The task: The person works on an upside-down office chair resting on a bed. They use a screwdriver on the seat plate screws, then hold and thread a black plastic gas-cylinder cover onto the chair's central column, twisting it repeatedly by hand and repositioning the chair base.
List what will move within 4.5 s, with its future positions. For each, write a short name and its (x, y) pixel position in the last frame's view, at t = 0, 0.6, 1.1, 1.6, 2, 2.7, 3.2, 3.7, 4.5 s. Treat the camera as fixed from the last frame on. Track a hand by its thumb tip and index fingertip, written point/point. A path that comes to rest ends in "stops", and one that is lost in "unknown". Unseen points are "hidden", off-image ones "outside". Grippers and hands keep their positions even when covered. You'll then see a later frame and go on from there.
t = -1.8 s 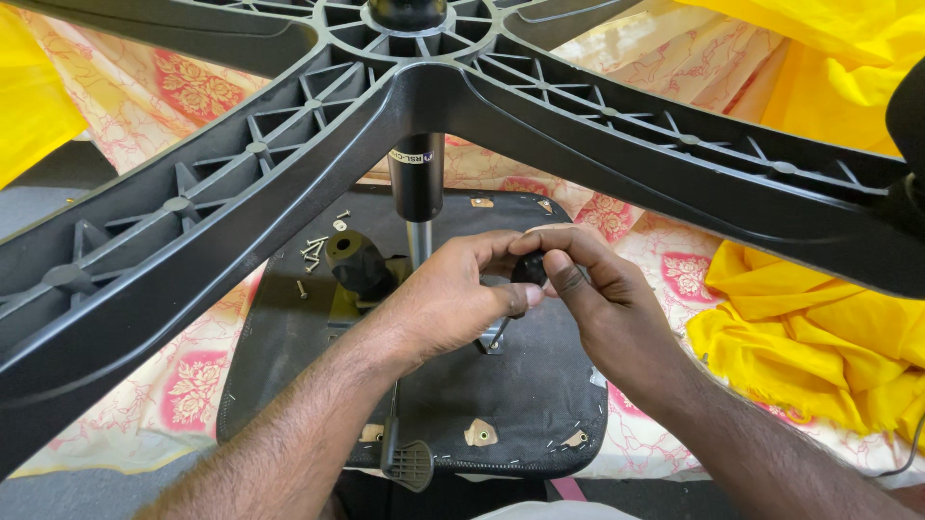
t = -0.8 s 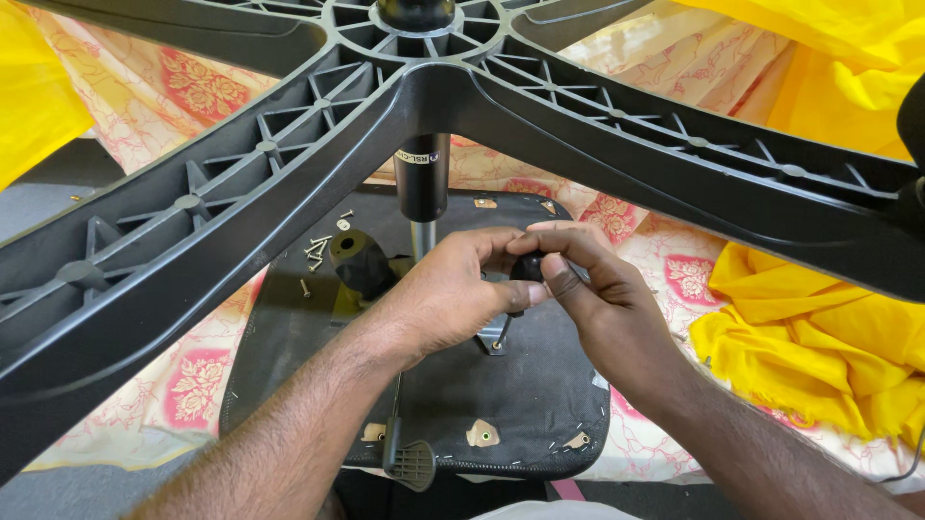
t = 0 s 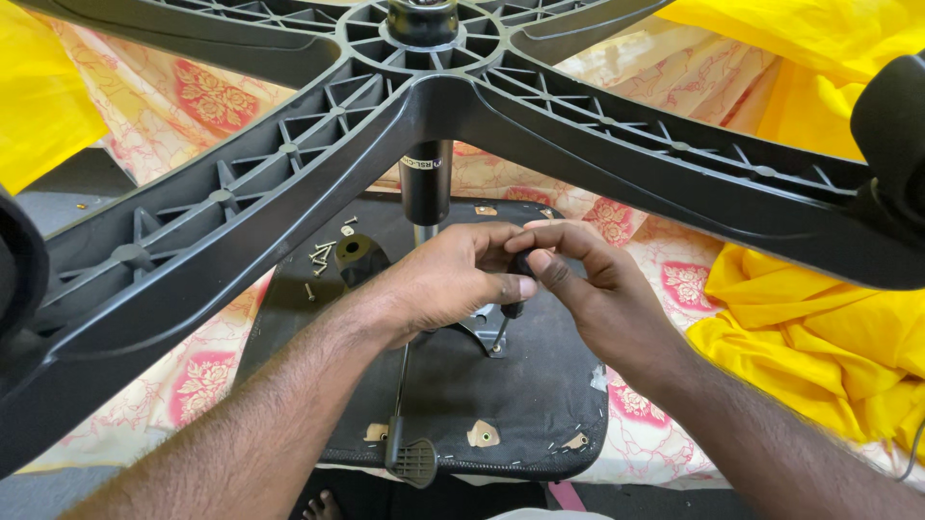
left hand: (531, 291)/(542, 255) (533, 297)/(522, 260) (526, 299)/(533, 258) (541, 302)/(527, 262) (529, 285)/(542, 243) (536, 274)/(544, 234) (541, 273)/(542, 244) (547, 269)/(552, 243) (553, 282)/(530, 251)
right hand: (533, 260)/(515, 255) (523, 274)/(531, 249) (534, 257)/(504, 256) (529, 270)/(530, 249) (552, 249)/(521, 247) (548, 248)/(534, 233) (540, 261)/(528, 230) (542, 259)/(534, 226) (541, 256)/(537, 233)

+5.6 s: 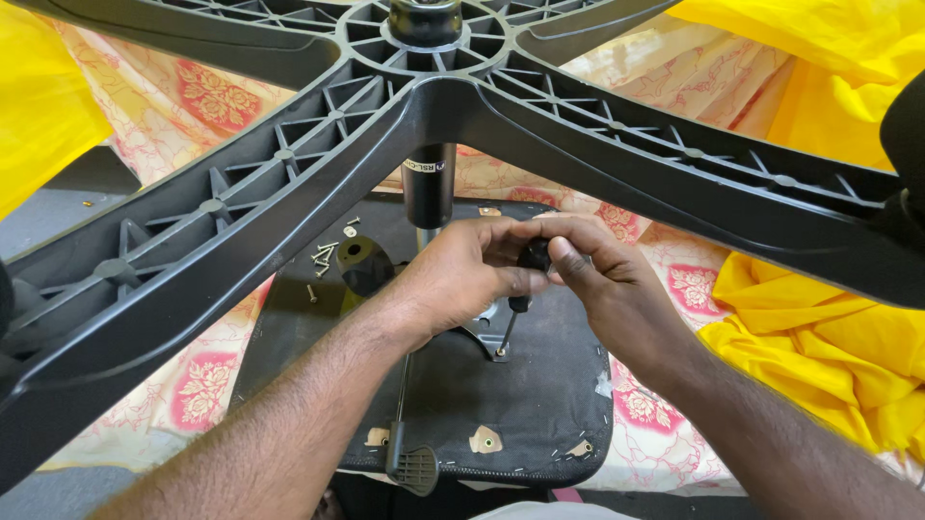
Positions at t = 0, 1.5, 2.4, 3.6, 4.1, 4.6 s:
left hand: (542, 281)/(544, 237) (556, 285)/(558, 254) (556, 276)/(554, 242) (552, 277)/(562, 252) (557, 279)/(553, 256) (557, 277)/(559, 250)
right hand: (553, 244)/(523, 238) (578, 260)/(556, 248) (561, 246)/(541, 239) (571, 252)/(544, 247) (548, 257)/(548, 242) (571, 238)/(536, 238)

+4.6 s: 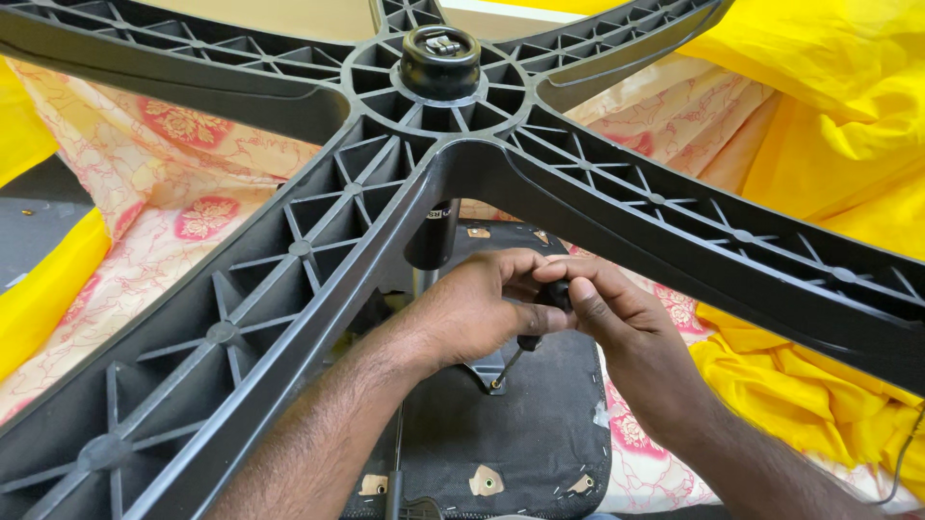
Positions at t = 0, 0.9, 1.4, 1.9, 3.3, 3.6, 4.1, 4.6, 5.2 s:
left hand: (565, 323)/(563, 291) (542, 331)/(547, 293) (540, 340)/(553, 287) (544, 335)/(545, 300) (550, 347)/(555, 301) (557, 332)/(570, 287) (555, 332)/(560, 300) (562, 338)/(559, 305) (556, 336)/(571, 298)
right hand: (580, 283)/(541, 280) (565, 290)/(534, 282) (547, 310)/(538, 289) (546, 305)/(540, 283) (558, 320)/(552, 294) (579, 305)/(551, 288) (573, 296)/(559, 284) (563, 306)/(561, 281) (573, 305)/(544, 292)

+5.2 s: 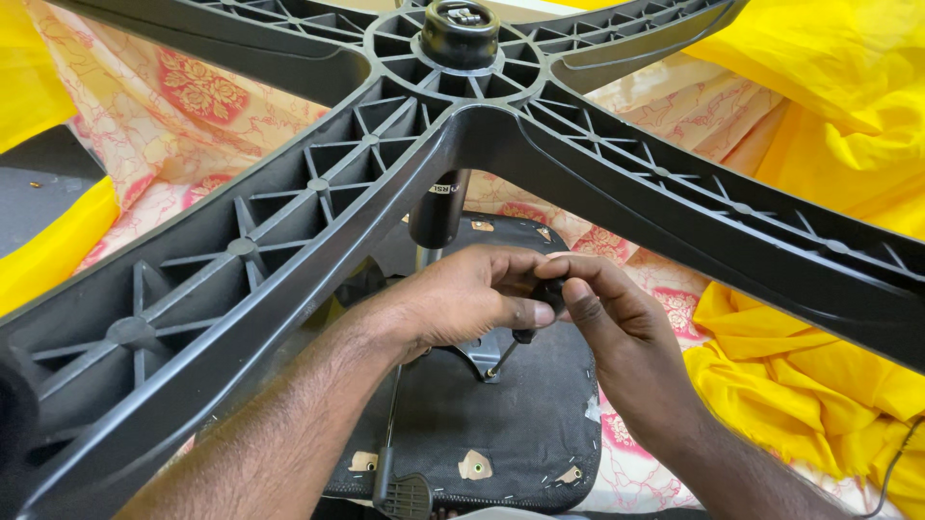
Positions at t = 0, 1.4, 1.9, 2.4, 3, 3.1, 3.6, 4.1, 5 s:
left hand: (552, 317)/(569, 283) (558, 335)/(555, 288) (550, 325)/(545, 284) (551, 329)/(561, 290) (551, 341)/(543, 292) (550, 342)/(551, 293) (547, 318)/(559, 272) (550, 334)/(555, 280) (550, 329)/(564, 286)
right hand: (571, 287)/(544, 274) (553, 301)/(558, 277) (569, 295)/(542, 277) (554, 301)/(541, 282) (542, 306)/(548, 282) (547, 308)/(549, 285) (570, 287)/(534, 274) (550, 302)/(541, 281) (563, 291)/(543, 279)

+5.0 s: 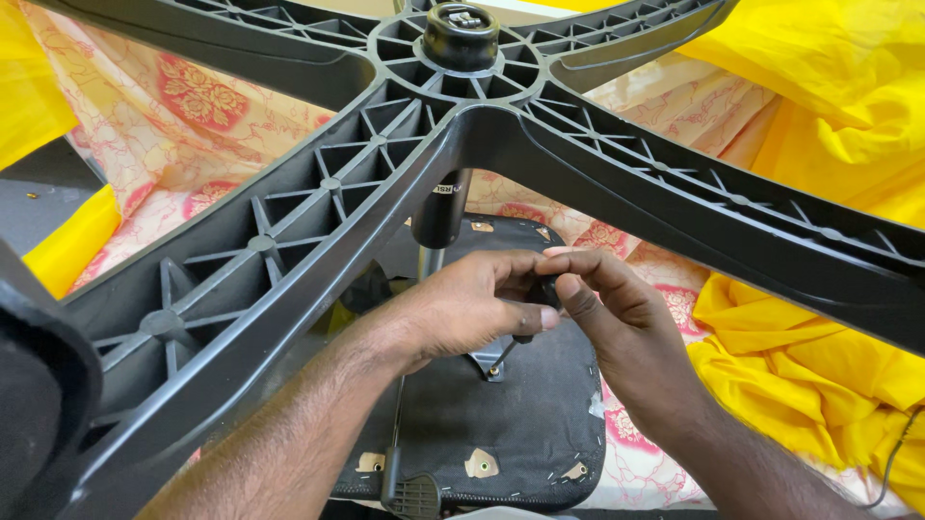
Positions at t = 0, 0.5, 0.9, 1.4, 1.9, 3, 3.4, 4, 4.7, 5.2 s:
right hand: (564, 284)/(545, 273) (555, 292)/(555, 274) (566, 283)/(539, 266) (565, 289)/(551, 271) (557, 287)/(562, 265) (559, 286)/(561, 266) (572, 275)/(545, 263) (573, 285)/(557, 266) (572, 277)/(558, 262) (563, 282)/(559, 258)

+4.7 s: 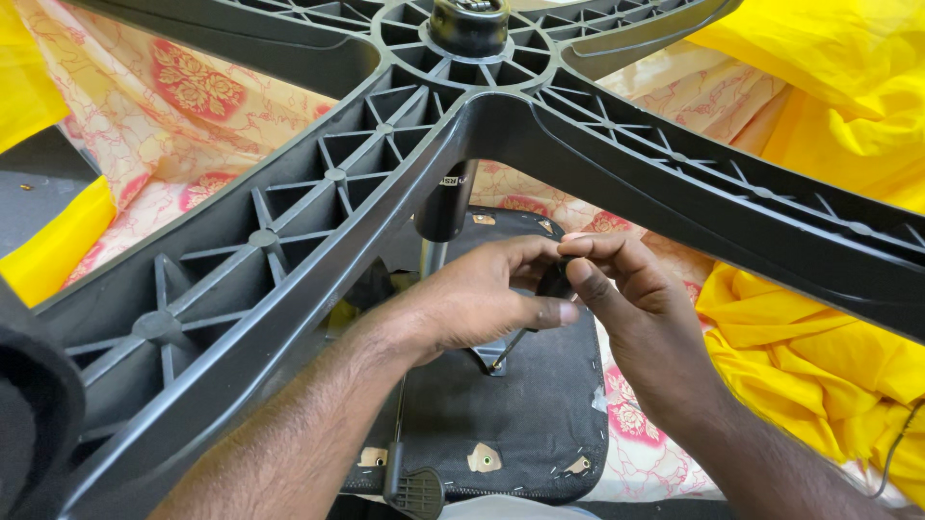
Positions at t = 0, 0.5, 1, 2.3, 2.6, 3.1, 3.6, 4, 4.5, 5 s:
left hand: (570, 315)/(574, 272) (566, 307)/(560, 273) (553, 298)/(567, 250) (568, 305)/(551, 269) (559, 301)/(566, 255) (560, 317)/(544, 272) (563, 309)/(560, 268) (565, 323)/(563, 277) (554, 309)/(536, 278) (556, 309)/(564, 267)
right hand: (579, 271)/(564, 256) (570, 276)/(566, 252) (572, 269)/(547, 254) (559, 276)/(565, 250) (568, 265)/(548, 249) (554, 284)/(560, 257) (579, 270)/(553, 250) (562, 289)/(554, 262) (555, 287)/(542, 263) (563, 287)/(548, 258)

